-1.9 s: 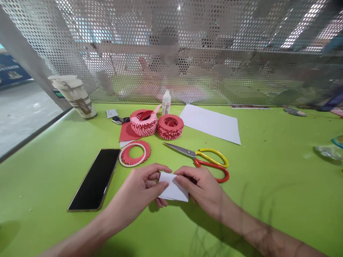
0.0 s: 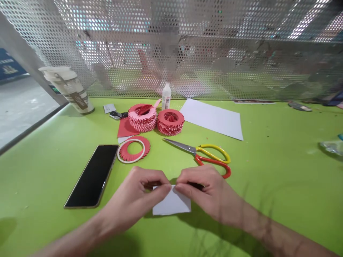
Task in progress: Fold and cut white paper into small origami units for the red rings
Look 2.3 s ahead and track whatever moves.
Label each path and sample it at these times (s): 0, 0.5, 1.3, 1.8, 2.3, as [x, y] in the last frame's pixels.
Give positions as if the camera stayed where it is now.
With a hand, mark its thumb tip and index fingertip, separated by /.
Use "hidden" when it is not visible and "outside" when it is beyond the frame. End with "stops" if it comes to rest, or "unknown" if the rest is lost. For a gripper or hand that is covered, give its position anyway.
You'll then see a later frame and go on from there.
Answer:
folded white paper stack: [171, 201] [180, 195] [172, 194] [171, 185] [170, 183]
left hand: [170, 184]/[168, 199] [168, 189]/[174, 169] [164, 187]/[177, 187] [168, 176]/[169, 171] [165, 170]/[170, 168]
right hand: [174, 185]/[182, 199] [186, 173]/[182, 184] [176, 178]/[179, 191] [175, 177]/[187, 192] [178, 182]/[174, 178]

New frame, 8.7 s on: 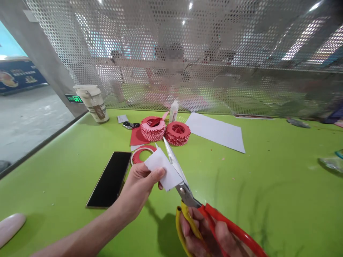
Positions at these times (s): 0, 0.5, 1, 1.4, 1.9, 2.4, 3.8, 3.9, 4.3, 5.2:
folded white paper stack: [164, 169] [164, 170] [167, 176] [159, 178] [169, 189] [171, 197] [176, 197] [171, 208] [172, 201] [157, 117]
scissors with red and yellow handles: hidden hidden [234, 161] [224, 137] stops
left hand: [169, 168]/[166, 175] [169, 170]/[166, 175] [170, 175]/[169, 183] [167, 175]/[171, 172] [173, 201]/[174, 202] [184, 185]/[176, 199] [189, 203]/[182, 209] [186, 198]/[187, 215] [190, 198]/[184, 209] [150, 119]/[148, 123]

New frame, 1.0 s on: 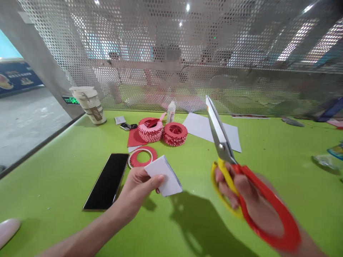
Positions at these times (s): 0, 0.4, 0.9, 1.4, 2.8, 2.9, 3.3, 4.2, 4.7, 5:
folded white paper stack: [164, 176] [156, 178] [166, 191] [167, 199] [173, 198] [168, 209] [168, 202] [155, 119] [152, 122] [151, 123]
scissors with red and yellow handles: [229, 161] [221, 137] stops
left hand: [167, 176]/[166, 184] [164, 176]/[168, 172] [170, 201]/[171, 202] [180, 186]/[173, 199] [185, 202]/[179, 209] [183, 198]/[184, 214] [187, 198]/[182, 209] [147, 120]/[146, 124] stops
right hand: [233, 169]/[221, 179] [224, 138]/[231, 140] [170, 188]/[169, 182] [177, 191]/[180, 195] [174, 197]/[175, 200] [176, 202]/[176, 204] [178, 195]/[180, 200] [155, 112]/[157, 117] [152, 115]/[152, 119] [152, 120]/[151, 121]

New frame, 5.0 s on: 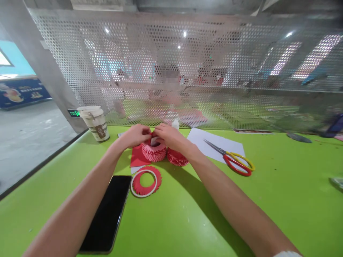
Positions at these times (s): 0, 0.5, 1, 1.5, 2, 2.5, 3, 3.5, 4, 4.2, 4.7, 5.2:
small white paper piece: hidden hidden hidden [160, 138] [189, 184] [188, 198] [184, 205] [186, 209] [184, 208] [184, 207] [186, 217] [185, 217]
left hand: [152, 137]/[150, 141] [155, 137]/[152, 141] [155, 136]/[154, 140] [156, 136]/[152, 140] [185, 184]/[180, 187] [190, 202]/[179, 201] [183, 202]/[175, 198] [186, 203]/[183, 200] [185, 205]/[183, 204] [185, 201]/[182, 205] [186, 200]/[182, 206] [180, 207]/[180, 188]
right hand: [156, 138]/[155, 139] [158, 137]/[159, 139] [159, 137]/[157, 139] [165, 130]/[164, 133] [185, 174]/[185, 165] [186, 201]/[184, 196] [186, 201]/[185, 195] [193, 203]/[184, 207] [186, 198]/[182, 202] [189, 198]/[182, 198] [187, 204]/[184, 206] [187, 205]/[186, 185]

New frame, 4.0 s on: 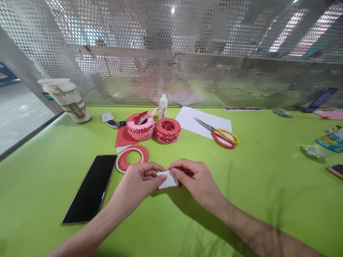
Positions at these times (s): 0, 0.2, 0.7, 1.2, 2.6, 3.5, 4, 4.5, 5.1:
small white paper piece: [168, 179] [168, 178] [169, 186] [168, 186] [167, 180] [164, 172] [169, 167] [167, 171] [167, 174]
left hand: [168, 176]/[167, 176] [168, 172]/[167, 176] [169, 171]/[166, 177] [164, 178]/[165, 162] [169, 179]/[171, 168] [160, 175]/[162, 172] [164, 174]/[167, 173] [165, 175]/[162, 164] [167, 174]/[164, 172]
right hand: [170, 170]/[167, 174] [173, 170]/[166, 171] [171, 176]/[168, 177] [170, 175]/[171, 158] [168, 173]/[175, 167] [168, 173]/[167, 174] [171, 174]/[169, 173] [168, 175]/[174, 167] [168, 173]/[171, 179]

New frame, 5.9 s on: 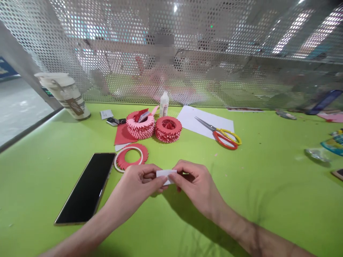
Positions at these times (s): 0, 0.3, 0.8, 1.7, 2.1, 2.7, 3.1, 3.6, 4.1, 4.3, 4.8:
small white paper piece: [167, 176] [165, 178] [168, 176] [159, 162] [160, 177] [174, 187] [167, 177] [167, 181] stops
left hand: [170, 177]/[168, 182] [168, 179]/[166, 188] [163, 180]/[160, 196] [157, 170]/[154, 182] [163, 187]/[164, 194] [159, 174]/[160, 176] [167, 177]/[163, 181] [164, 174]/[167, 177] [170, 176]/[167, 180] [170, 177]/[166, 181] [171, 182]/[166, 182]
right hand: [168, 174]/[170, 182] [166, 174]/[169, 184] [172, 172]/[174, 180] [184, 165]/[183, 168] [172, 180]/[172, 190] [183, 180]/[190, 186] [170, 177]/[174, 180] [172, 176]/[171, 179] [168, 176]/[166, 178] [167, 176]/[166, 178] [166, 176]/[166, 177]

